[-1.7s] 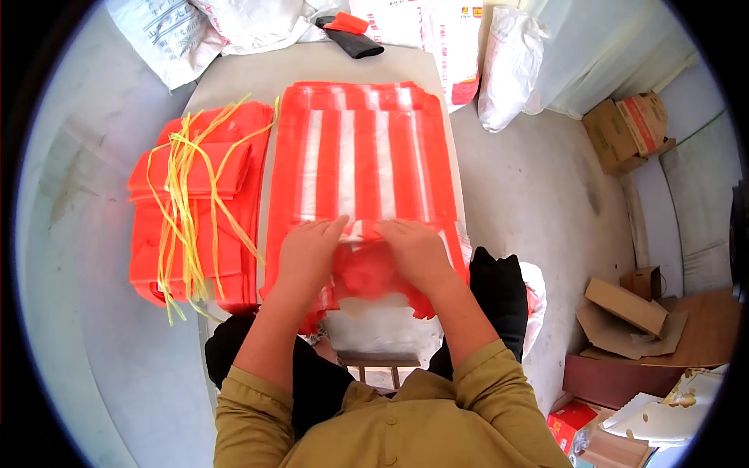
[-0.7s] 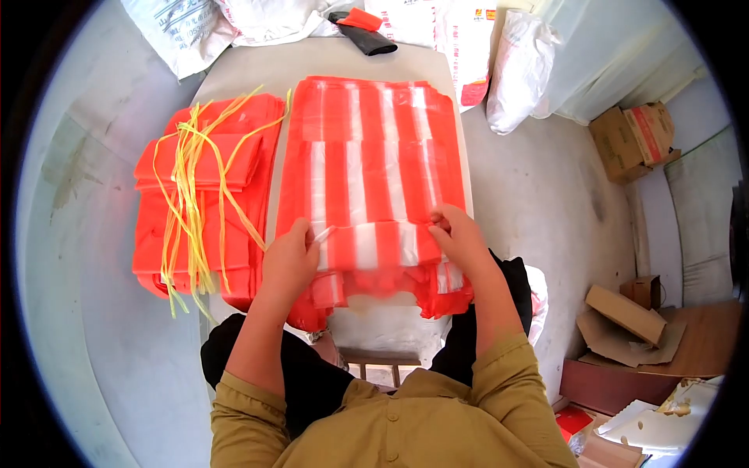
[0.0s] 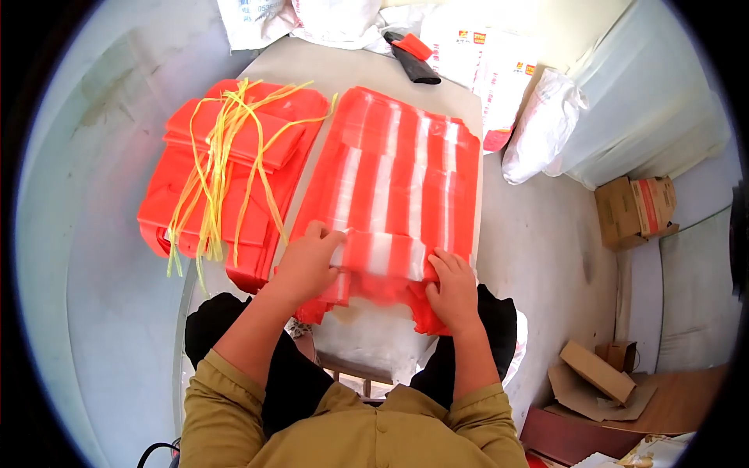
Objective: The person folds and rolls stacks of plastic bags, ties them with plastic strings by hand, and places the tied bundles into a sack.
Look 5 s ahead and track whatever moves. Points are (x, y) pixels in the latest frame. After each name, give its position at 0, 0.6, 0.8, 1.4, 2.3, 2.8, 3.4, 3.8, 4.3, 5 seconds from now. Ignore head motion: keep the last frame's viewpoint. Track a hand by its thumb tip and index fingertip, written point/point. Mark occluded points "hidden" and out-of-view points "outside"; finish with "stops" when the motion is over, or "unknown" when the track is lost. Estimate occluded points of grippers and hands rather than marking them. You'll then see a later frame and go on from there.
red and white striped plastic bag bundle: (384, 232) (386, 235) (387, 233) (391, 237) (392, 231) (389, 233) (386, 229) (392, 229) (421, 238) (409, 256)
left hand: (332, 267)/(341, 241) (329, 262)/(341, 239) (327, 255)/(337, 239) (331, 230)/(321, 230) (354, 268)/(366, 233) (333, 258)/(343, 234) (362, 251)/(378, 225) (358, 239)/(371, 215) (366, 264)/(378, 250) (380, 282)/(386, 243)
right hand: (435, 280)/(433, 256) (441, 275)/(435, 257) (444, 271)/(439, 256) (453, 249)/(457, 247) (421, 276)/(420, 246) (439, 263)/(429, 244) (400, 253)/(392, 226) (430, 248)/(414, 224) (484, 215)/(489, 192) (429, 261)/(453, 241)

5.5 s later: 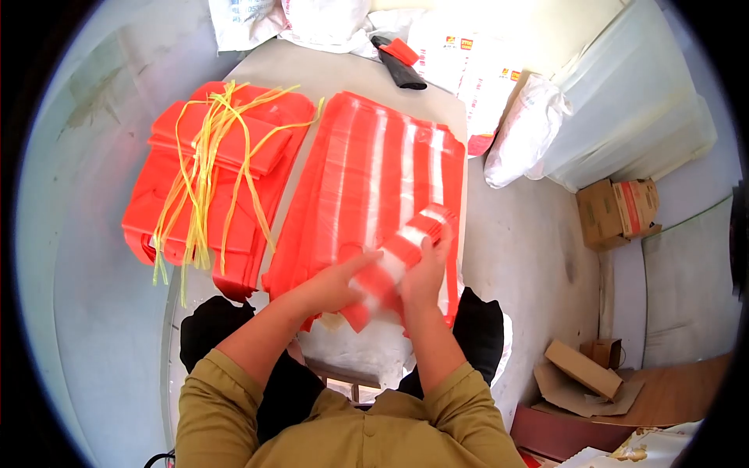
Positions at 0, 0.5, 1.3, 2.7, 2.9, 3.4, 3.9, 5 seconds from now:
red and white striped plastic bag bundle: (396, 262) (399, 259) (398, 261) (421, 260) (425, 265) (399, 271) (417, 263) (412, 269)
yellow plastic string: (250, 187) (250, 187) (250, 187) (308, 193) (340, 222) (363, 240) (447, 264) (456, 273)
left hand: (362, 299)/(378, 253) (360, 299)/(379, 270) (363, 296)/(375, 270) (308, 203)/(328, 201) (377, 245)/(398, 275) (404, 274)/(403, 254) (412, 275)/(404, 243) (384, 271)/(386, 267)
right hand: (425, 241)/(441, 223) (442, 225)/(451, 206) (438, 247)/(455, 234) (427, 260)/(434, 239) (431, 256)/(429, 236) (422, 270)/(435, 246) (487, 283)/(487, 274) (478, 288)/(475, 289)

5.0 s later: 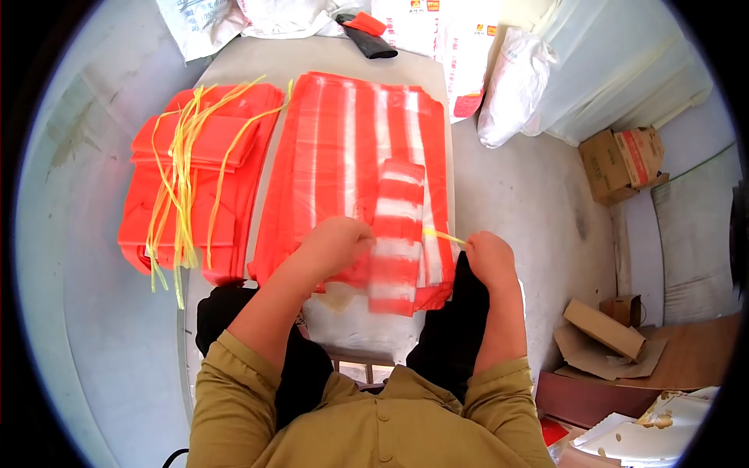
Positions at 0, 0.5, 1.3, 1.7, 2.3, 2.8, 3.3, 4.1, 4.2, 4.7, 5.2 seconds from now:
red and white striped plastic bag bundle: (397, 238) (396, 242) (396, 242) (395, 241) (394, 237) (392, 253) (391, 247) (390, 247) (390, 247) (389, 249) (390, 243)
yellow plastic string: (440, 235) (403, 231) (393, 232) (392, 224) (393, 229) (400, 215) (412, 235) (394, 224) (393, 225) (389, 229) (390, 236)
left hand: (365, 242)/(367, 238) (382, 240)/(388, 233) (389, 236)/(386, 232) (384, 226)/(384, 223) (362, 231)/(355, 236) (389, 237)/(392, 231) (388, 232)/(397, 221) (387, 233)/(383, 230) (385, 233)/(382, 230) (384, 232)/(382, 232) (367, 223)/(365, 216)
right hand: (474, 250)/(471, 251) (431, 216)/(415, 212) (406, 236)/(401, 225) (402, 226)/(403, 225) (415, 217)/(416, 227) (391, 232)/(393, 231) (393, 229)/(392, 231) (400, 228)/(394, 218) (398, 229)/(393, 220) (391, 236)/(395, 228) (409, 247)/(413, 234)

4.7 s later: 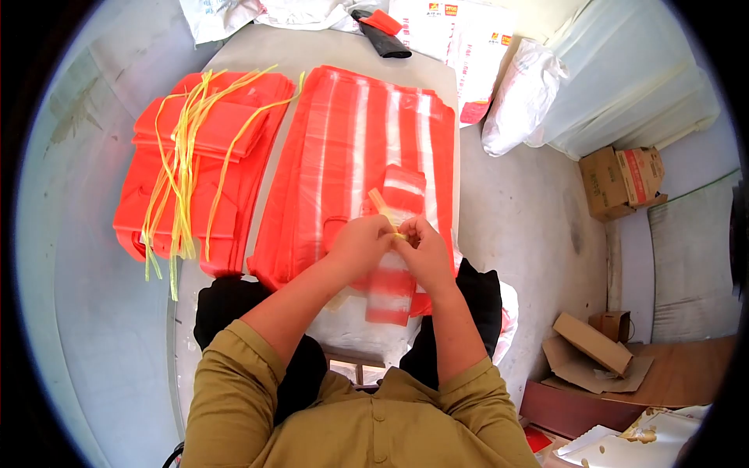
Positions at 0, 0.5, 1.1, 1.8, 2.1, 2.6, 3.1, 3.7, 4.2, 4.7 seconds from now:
red and white striped plastic bag bundle: (393, 253) (395, 247) (391, 242) (416, 236) (411, 236) (413, 236) (445, 270) (536, 348) (483, 345) (487, 338)
yellow plastic string: (397, 233) (397, 240) (389, 232) (417, 226) (405, 225) (415, 228) (446, 252) (535, 346) (479, 347) (490, 347)
left hand: (390, 236)/(387, 235) (374, 225)/(372, 218) (381, 234)/(387, 236) (404, 276)/(403, 262) (403, 282)/(400, 264) (400, 286)/(402, 268) (421, 333)/(429, 308) (356, 228)/(362, 195) (348, 226)/(360, 194) unknown
right hand: (396, 240)/(401, 232) (413, 252)/(418, 239) (423, 233)/(418, 210) (445, 223)/(470, 199) (417, 216)/(432, 184) (421, 183)/(417, 174) (458, 279)/(465, 239) (534, 361)/(552, 347) (483, 350)/(499, 347) (480, 338)/(493, 333)

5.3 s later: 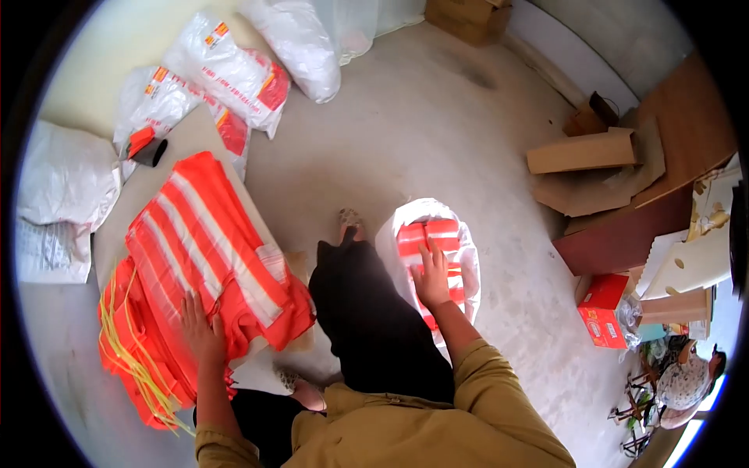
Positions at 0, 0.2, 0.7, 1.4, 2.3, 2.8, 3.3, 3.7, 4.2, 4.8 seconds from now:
red and white striped plastic bag bundle: (446, 263) (423, 264) stops
left hand: (212, 316)/(195, 293) (215, 316)/(195, 293) (217, 315)/(194, 295) (173, 398)/(147, 365) unknown
right hand: (414, 265)/(421, 243) (372, 260)/(370, 228) (311, 289)/(313, 274) (307, 285)/(312, 274) (302, 292)/(310, 285) stops

